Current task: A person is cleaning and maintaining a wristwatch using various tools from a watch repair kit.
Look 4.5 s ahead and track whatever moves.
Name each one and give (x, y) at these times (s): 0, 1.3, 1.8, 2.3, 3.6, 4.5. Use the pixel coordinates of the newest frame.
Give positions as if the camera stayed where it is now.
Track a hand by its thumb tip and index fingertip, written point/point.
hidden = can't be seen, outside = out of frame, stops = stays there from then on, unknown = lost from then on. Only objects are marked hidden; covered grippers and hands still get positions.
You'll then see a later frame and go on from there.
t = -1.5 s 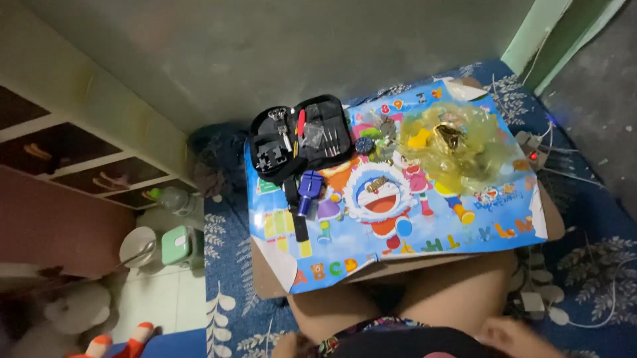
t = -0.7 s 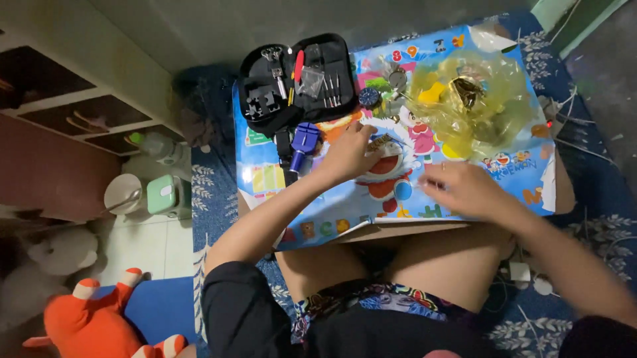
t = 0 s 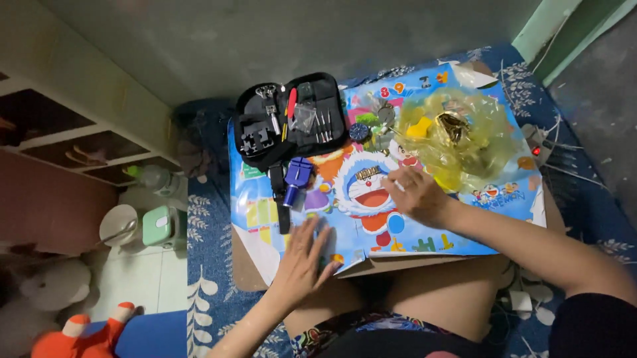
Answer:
left hand: (339, 264)/(328, 226) (237, 267)/(236, 274) (525, 219)/(537, 200) (367, 181)/(367, 177) (376, 177)/(376, 167) (372, 160)/(368, 155)
right hand: (397, 181)/(386, 182) (348, 277)/(363, 277) (358, 298)/(372, 293) (361, 245)/(355, 244) (388, 149)/(387, 148) (388, 155)/(385, 155)

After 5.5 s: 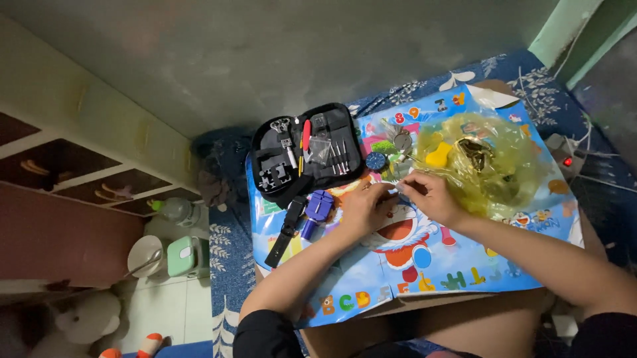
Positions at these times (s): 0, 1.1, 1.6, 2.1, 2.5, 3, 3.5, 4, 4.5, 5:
left hand: (393, 202)/(392, 189) (383, 188)/(384, 185) (388, 190)/(388, 187) (391, 196)/(389, 191) (390, 199)/(390, 194) (391, 198)/(390, 194) (394, 197)/(391, 193) (392, 199)/(388, 194) (392, 200)/(388, 195) (375, 179)/(369, 175)

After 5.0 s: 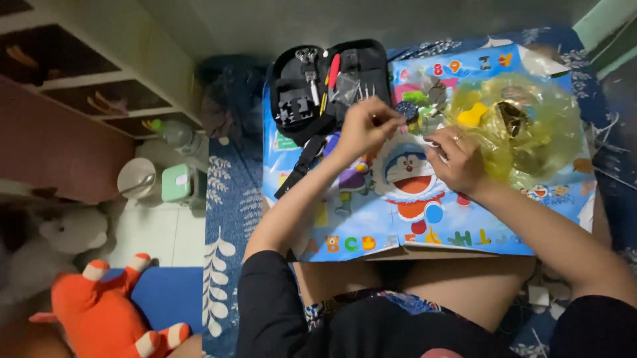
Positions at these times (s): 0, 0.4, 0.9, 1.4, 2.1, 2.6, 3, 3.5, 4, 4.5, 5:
blue link remover tool: (333, 145) (360, 154) (392, 164) (398, 156) (405, 144) (405, 144) (405, 144) (405, 144) (405, 144) (408, 143) (405, 154)
left hand: (405, 124)/(401, 119) (385, 112)/(380, 104) (415, 148)/(414, 142) (537, 158)/(538, 154) (521, 181)/(522, 175) (464, 195)/(465, 190) (462, 186)/(463, 181) (449, 182)/(453, 177) (442, 176)/(443, 174) (413, 119)/(405, 123) (418, 127)/(414, 123)
right hand: (427, 145)/(425, 138) (340, 167)/(336, 163) (419, 172)/(408, 163) (339, 240)/(341, 241) (324, 204)/(331, 188) (309, 259)/(310, 258) (318, 289)/(330, 280) (391, 265)/(400, 250) (397, 262)/(385, 252) (409, 162)/(409, 173) (409, 149)/(409, 155)

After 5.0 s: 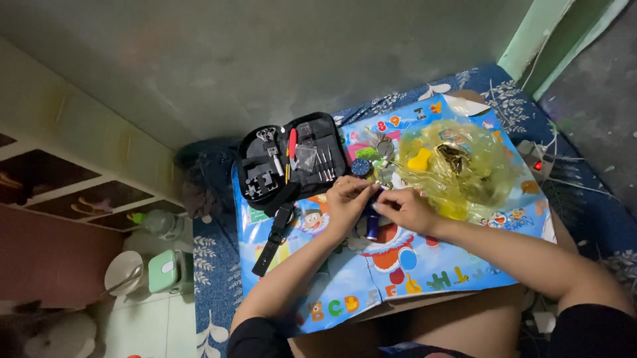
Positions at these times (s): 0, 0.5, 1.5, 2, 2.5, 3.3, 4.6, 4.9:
right hand: (377, 205)/(378, 211) (376, 215)/(373, 212) (383, 195)/(380, 196) (382, 195)/(377, 194) (383, 192)/(381, 192) (382, 191)/(379, 189) (378, 185)/(376, 183) (383, 185)/(383, 180)

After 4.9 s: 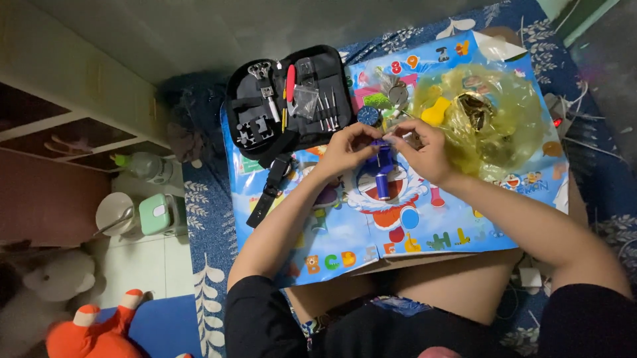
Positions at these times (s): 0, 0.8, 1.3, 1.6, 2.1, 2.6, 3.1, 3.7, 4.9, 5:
small watchmaker hammer: hidden hidden hidden hidden hidden hidden hidden hidden (406, 118) (412, 132)
left hand: (378, 147)/(381, 136) (382, 159)/(380, 142) (385, 161)/(377, 122) (386, 161)/(379, 119) (392, 145)/(394, 134) (389, 145)/(388, 142) stops
right hand: (390, 137)/(390, 130) (390, 139)/(392, 137) (386, 140)/(384, 139) (385, 141)/(382, 141) (386, 142)/(384, 143) (424, 142)/(424, 133) (431, 135)/(425, 122) (430, 126)/(433, 126) (448, 128)/(441, 124) (442, 146)/(438, 146)

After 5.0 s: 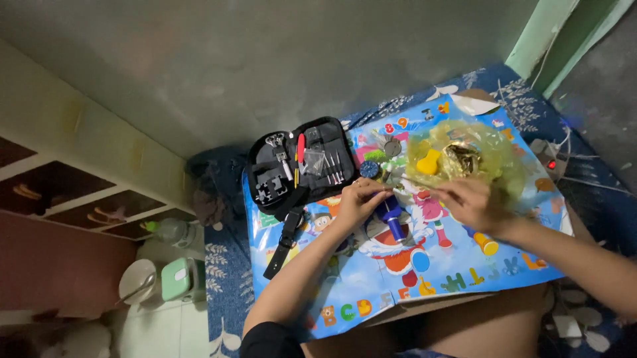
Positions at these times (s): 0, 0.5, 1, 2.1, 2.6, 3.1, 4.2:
small watchmaker hammer: (410, 180) (415, 167) (411, 189) (414, 190) (414, 188) stops
right hand: (439, 190)/(435, 191) (442, 179)/(440, 175) (437, 191)/(437, 194) (437, 193)/(437, 190) stops

